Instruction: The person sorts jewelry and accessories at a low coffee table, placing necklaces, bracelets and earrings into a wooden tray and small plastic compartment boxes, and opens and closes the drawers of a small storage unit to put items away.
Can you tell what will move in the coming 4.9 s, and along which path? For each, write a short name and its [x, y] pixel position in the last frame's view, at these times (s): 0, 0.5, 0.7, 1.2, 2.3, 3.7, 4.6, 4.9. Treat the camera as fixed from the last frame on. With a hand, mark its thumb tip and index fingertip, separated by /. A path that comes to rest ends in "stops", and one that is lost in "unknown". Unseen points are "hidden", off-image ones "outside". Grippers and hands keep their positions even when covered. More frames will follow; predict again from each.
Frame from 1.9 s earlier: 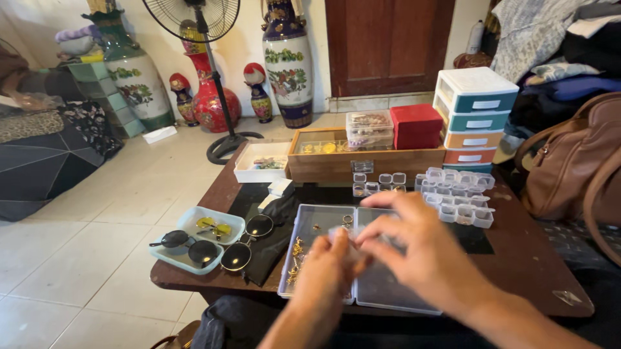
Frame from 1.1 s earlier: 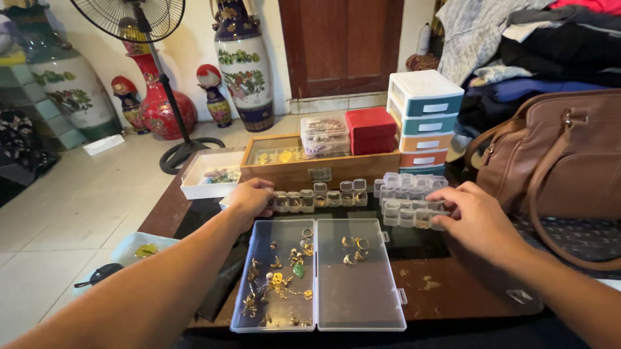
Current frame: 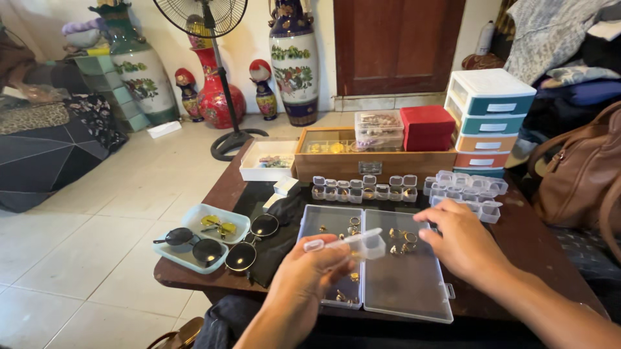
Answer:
clear plastic compartment strip: [345, 248] [350, 247] [355, 240] [355, 241] [351, 245] [353, 246] [355, 246] [351, 236]
left hand: [343, 249]/[336, 239] [338, 231]/[342, 243] [346, 225]/[346, 237] [345, 228]/[347, 237] [353, 234]/[354, 242] [330, 233]/[335, 244] [348, 226]/[365, 232] [323, 220]/[338, 232]
right hand: [418, 230]/[414, 216] [408, 240]/[413, 237] [413, 237]/[415, 232] [410, 233]/[408, 224] [379, 251]/[375, 242] [402, 248]/[406, 245] [361, 247]/[366, 235] [405, 215]/[404, 208]

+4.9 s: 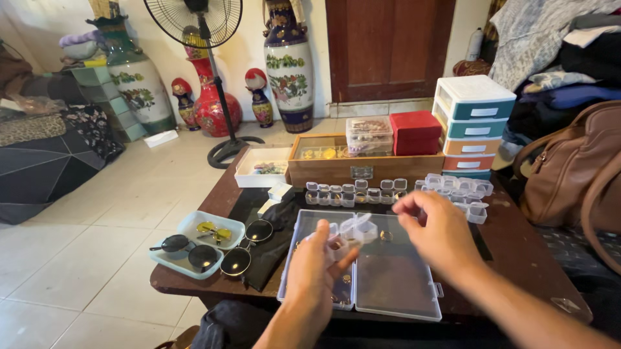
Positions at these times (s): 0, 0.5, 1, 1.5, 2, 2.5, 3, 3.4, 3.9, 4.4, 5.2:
clear plastic compartment strip: [347, 238] [352, 236] [368, 233] [383, 198] [379, 202] stops
clear plastic compartment strip: [460, 209] [460, 209] [460, 209] [460, 209] [467, 211] [472, 211] [475, 196] [361, 195] [270, 244] [274, 247] [306, 264]
left hand: [321, 222]/[335, 233] [324, 221]/[337, 234] [345, 213]/[366, 224] [367, 184]/[357, 193] [369, 253]/[350, 244] [374, 266]/[369, 248] [403, 259]/[386, 238] [363, 201]/[362, 187] [270, 236]/[275, 244] [275, 234]/[276, 252] [305, 253]/[308, 263]
right hand: [400, 217]/[399, 209] [383, 231]/[386, 225] [356, 244]/[363, 224] [395, 209]/[395, 189] [401, 190]/[403, 175] [485, 228]/[488, 211] [488, 211]/[494, 196] [387, 184]/[383, 178] [388, 226]/[390, 222] [382, 234]/[388, 238] [411, 203]/[405, 203]

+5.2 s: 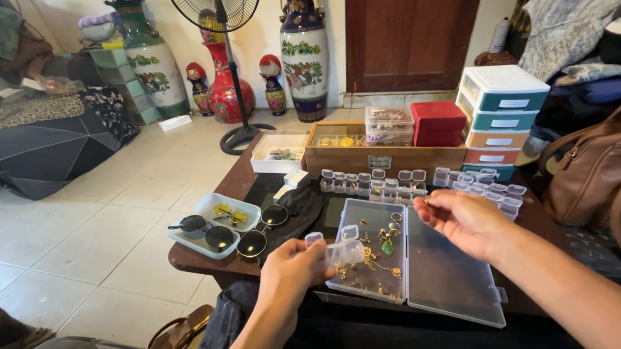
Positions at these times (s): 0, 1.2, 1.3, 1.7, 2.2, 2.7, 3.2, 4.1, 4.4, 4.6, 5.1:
clear plastic compartment strip: [337, 251] [334, 244] [336, 231] [323, 212] [313, 240] [299, 246] [297, 252] [320, 233] [323, 236] [322, 238] [339, 184]
left hand: [320, 243]/[323, 253] [326, 233]/[326, 246] [325, 224]/[327, 238] [307, 206]/[310, 217] [297, 233]/[300, 243] [282, 239]/[288, 249] [279, 247]/[285, 257] [303, 228]/[308, 238] [320, 241]/[309, 243] [319, 232]/[306, 249] [332, 171]/[326, 186]
right hand: [430, 197]/[424, 197] [352, 233]/[354, 232] [355, 225]/[351, 215] [374, 234]/[366, 225] [377, 237]/[361, 226] [393, 214]/[386, 208] [365, 230]/[357, 218] [368, 235]/[368, 226] [366, 246]/[363, 237] [363, 225]/[365, 220] [347, 177]/[338, 168]

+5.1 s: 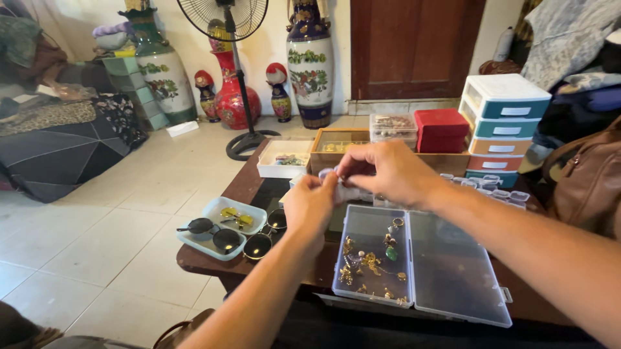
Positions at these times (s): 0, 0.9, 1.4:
clear plastic compartment strip: [342, 188] [310, 235] [316, 229]
left hand: [334, 175]/[329, 190] [292, 231]/[296, 241] [297, 221]/[305, 232]
right hand: [349, 181]/[341, 172] [354, 248]/[356, 239] [359, 240]/[361, 236]

